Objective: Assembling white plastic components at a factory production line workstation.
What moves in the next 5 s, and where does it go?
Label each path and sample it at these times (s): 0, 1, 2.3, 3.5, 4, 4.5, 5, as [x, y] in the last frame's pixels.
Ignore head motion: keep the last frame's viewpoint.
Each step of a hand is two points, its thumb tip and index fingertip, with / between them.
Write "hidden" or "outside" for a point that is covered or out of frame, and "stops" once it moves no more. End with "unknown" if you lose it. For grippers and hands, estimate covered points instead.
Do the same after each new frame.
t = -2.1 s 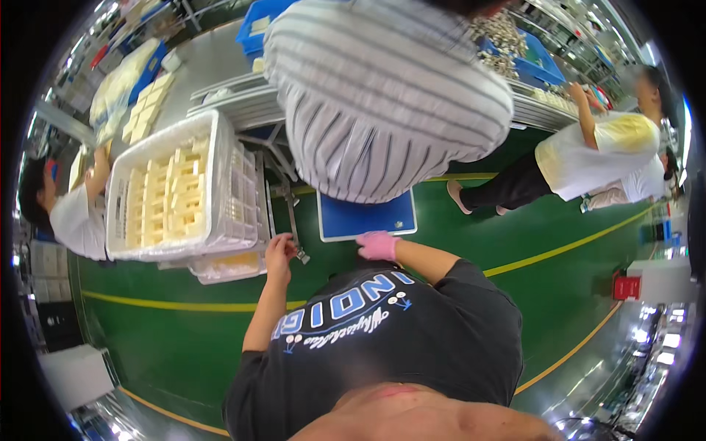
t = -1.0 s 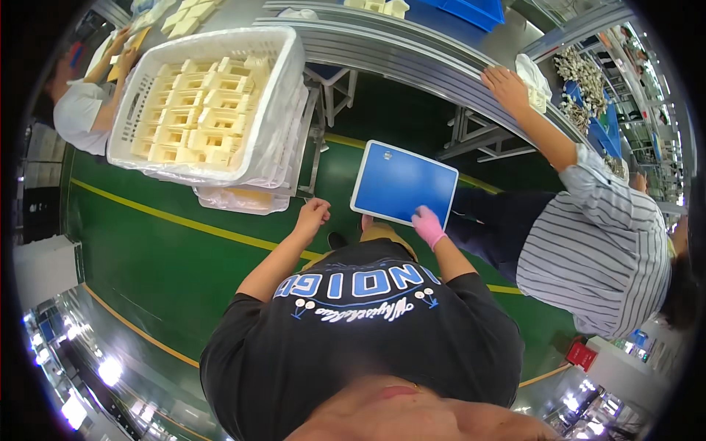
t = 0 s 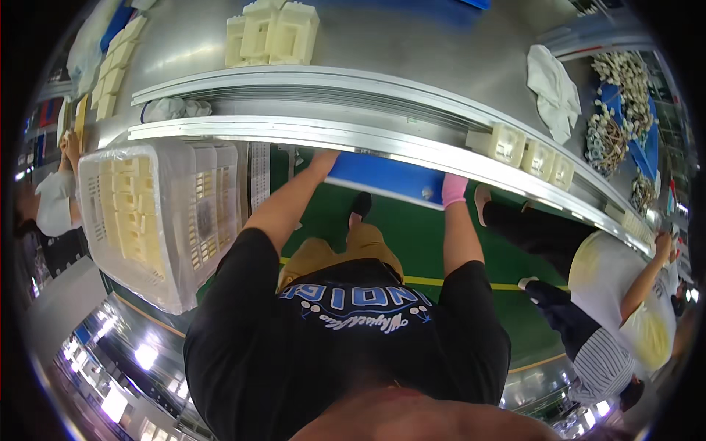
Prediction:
left hand: [343, 152]/[338, 140] [310, 207]/[307, 192] [275, 204]/[273, 196] [345, 103]/[358, 94] [291, 27]/[299, 12] [223, 11]/[225, 3] outside
right hand: [445, 164]/[451, 160] [381, 149]/[385, 138] [400, 117]/[404, 108] [503, 155]/[511, 135] [514, 116]/[523, 97] [409, 85]/[412, 81] [416, 83]/[422, 78]

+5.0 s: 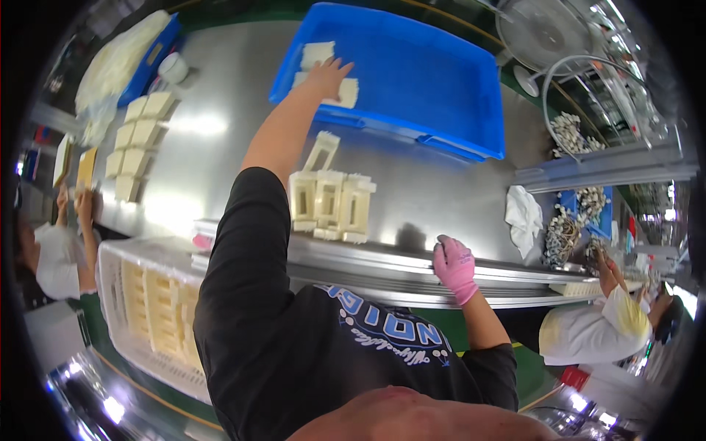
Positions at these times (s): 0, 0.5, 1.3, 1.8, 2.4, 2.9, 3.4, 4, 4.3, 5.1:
stack of white plastic covers: [343, 93] [351, 95] [440, 224] stops
white plastic housing: hidden hidden hidden [361, 196] [439, 223] [454, 225] [460, 228] [454, 241] [469, 303] [551, 319]
white plastic housing: hidden hidden hidden hidden [384, 219] [384, 219] [384, 219] [384, 219] [384, 219] [426, 207]
white plastic cover: hidden hidden hidden hidden [465, 219] [437, 217] [438, 212] hidden hidden hidden
left hand: [340, 95]/[354, 62] [340, 108]/[351, 72] [439, 237]/[439, 227] [350, 178]/[355, 165] [423, 191]/[427, 184] [427, 197]/[427, 196] [428, 202]/[434, 193] [446, 226]/[443, 217] [434, 258]/[437, 250] [406, 192]/[413, 180]
right hand: [440, 247]/[442, 239] [439, 248]/[442, 242] [434, 205]/[446, 189] [450, 201]/[461, 193] [468, 223]/[478, 210] [441, 219]/[446, 208] [436, 222]/[455, 203] [467, 230]/[475, 206] [469, 285]/[462, 274] [464, 213]/[470, 207]

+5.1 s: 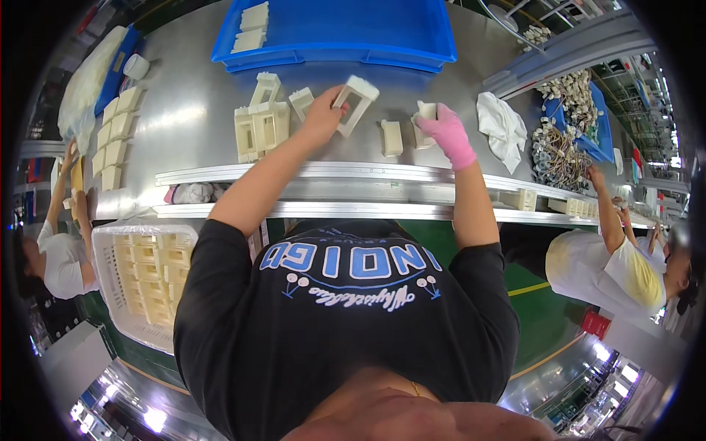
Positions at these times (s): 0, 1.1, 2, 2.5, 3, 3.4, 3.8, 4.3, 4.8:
white plastic housing: [353, 106] [373, 115] [519, 196] stops
white plastic housing: [302, 104] [302, 104] [316, 109] [357, 108] [371, 106] [369, 116] [415, 185] [506, 195] [506, 195]
white plastic housing: hidden hidden hidden hidden hidden hidden hidden [292, 86] [370, 114]
white plastic cover: [426, 114] [375, 124] hidden hidden hidden hidden hidden hidden hidden
white plastic cover: hidden hidden [422, 127] [400, 120] [371, 113] hidden hidden hidden hidden
white plastic cover: hidden hidden hidden hidden hidden hidden hidden [421, 129] [381, 127]
left hand: [344, 105]/[351, 93] [366, 109]/[372, 106] [318, 98]/[322, 90] [353, 97]/[353, 97] [358, 102]/[368, 97] [371, 112]/[377, 109] [323, 126]/[329, 101] [281, 78]/[288, 62] [363, 104]/[367, 104]
right hand: [419, 120]/[427, 114] [373, 129]/[375, 105] [430, 132]/[440, 121] [403, 119]/[407, 121] [374, 121]/[386, 99] [385, 132]/[382, 104] [431, 175]/[429, 152] [420, 126]/[432, 116] [385, 126]/[388, 128]

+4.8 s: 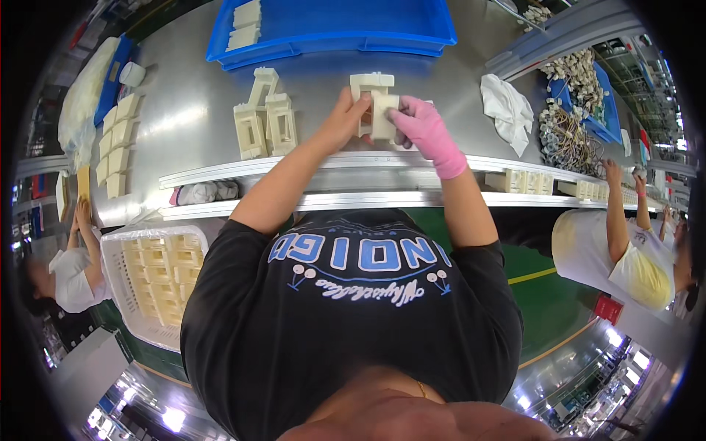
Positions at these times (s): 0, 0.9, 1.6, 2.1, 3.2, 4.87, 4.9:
white plastic housing: [371, 104] [374, 109] [487, 178] [501, 180] stops
white plastic housing: [281, 123] [281, 123] [283, 125] [344, 101] [375, 119] [481, 179] [481, 179]
white plastic housing: hidden hidden hidden [287, 111] [287, 111] [367, 97] [367, 97]
white plastic cover: hidden hidden hidden [425, 114] [376, 123] hidden hidden
left hand: [364, 94]/[368, 93] [375, 103]/[379, 99] [297, 127]/[311, 123] [343, 95]/[342, 90] [376, 109]/[382, 109] [355, 89]/[365, 85] [355, 88]/[366, 85]
right hand: [388, 114]/[391, 116] [382, 121]/[381, 94] [464, 150]/[469, 140] [420, 112]/[431, 102] [399, 112]/[402, 74] [372, 109]/[383, 84] [372, 109]/[382, 84]

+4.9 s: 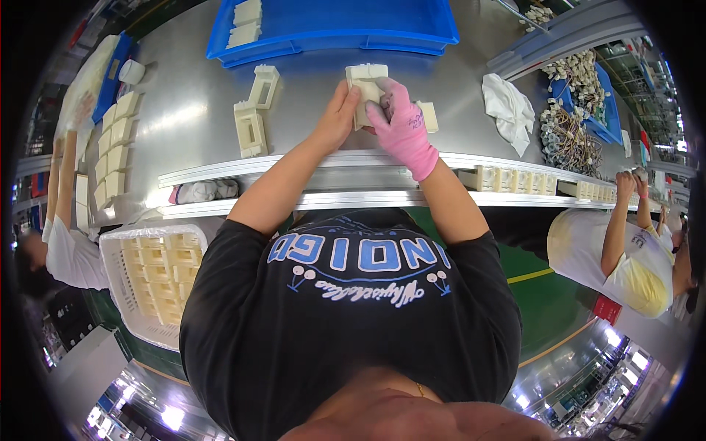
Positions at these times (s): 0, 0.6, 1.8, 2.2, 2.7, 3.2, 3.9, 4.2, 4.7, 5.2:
white plastic housing: [367, 95] [369, 107] [493, 182] [493, 182] [493, 182] [493, 182] hidden hidden hidden hidden
white plastic housing: [250, 129] [250, 129] [267, 92] [359, 102] [360, 95] [358, 102] [478, 178] hidden hidden hidden
white plastic housing: hidden hidden [252, 138] [252, 138] [252, 138] [252, 138] [258, 138] [285, 136] [354, 98] [369, 93]
white plastic cover: hidden hidden [425, 109] [376, 115] [367, 101] hidden hidden hidden hidden hidden
white plastic cover: hidden hidden hidden hidden hidden hidden [427, 117] [427, 117] [419, 101] [372, 102]
left hand: [356, 85]/[366, 82] [374, 103]/[375, 96] [272, 74]/[274, 54] [360, 93]/[362, 90] [353, 89]/[363, 84] [359, 94]/[364, 90] [261, 128]/[270, 127] [285, 130]/[290, 125] [356, 88]/[354, 90] [357, 90]/[368, 86]
right hand: [372, 106]/[383, 82] [383, 114]/[378, 89] [420, 111]/[429, 103] [377, 117]/[379, 121] [368, 110]/[379, 83] [374, 113]/[371, 83] [473, 170]/[478, 151] [448, 120]/[451, 108] [421, 96]/[430, 87] [377, 108]/[388, 87]

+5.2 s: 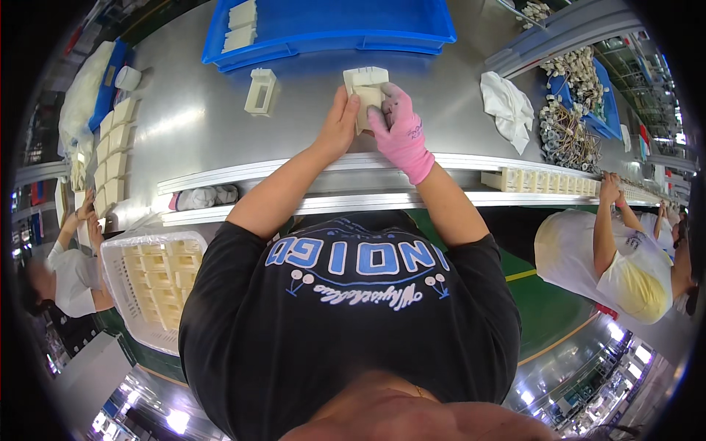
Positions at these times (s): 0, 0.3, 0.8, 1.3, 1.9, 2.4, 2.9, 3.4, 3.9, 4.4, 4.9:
white plastic housing: [365, 97] [364, 106] [412, 183] [486, 179] [486, 179] [486, 179] [486, 179] hidden hidden hidden hidden
white plastic housing: [261, 93] [261, 93] [261, 93] [281, 96] [358, 102] [359, 96] [364, 108] [428, 180] [458, 181] hidden hidden
white plastic cover: hidden hidden hidden [395, 118] [371, 112] [365, 101] hidden hidden hidden hidden hidden
white plastic cover: hidden hidden hidden hidden hidden hidden hidden [404, 126] [394, 129] [376, 157] hidden
left hand: [353, 93]/[364, 88] [361, 98]/[366, 92] [353, 114]/[358, 106] [274, 95]/[271, 95] [355, 90]/[359, 92] [348, 89]/[359, 84] [368, 104]/[367, 95] [376, 130]/[382, 126] [387, 134]/[387, 129] [205, 216]/[203, 208] [185, 342]/[186, 332]
right hand: [373, 111]/[384, 90] [367, 122]/[366, 97] [418, 170]/[420, 167] [399, 117]/[411, 105] [377, 112]/[380, 115] [367, 111]/[380, 86] [382, 122]/[377, 92] [418, 165]/[422, 150] [465, 166]/[466, 142] [306, 156]/[284, 141] [195, 261]/[186, 253]

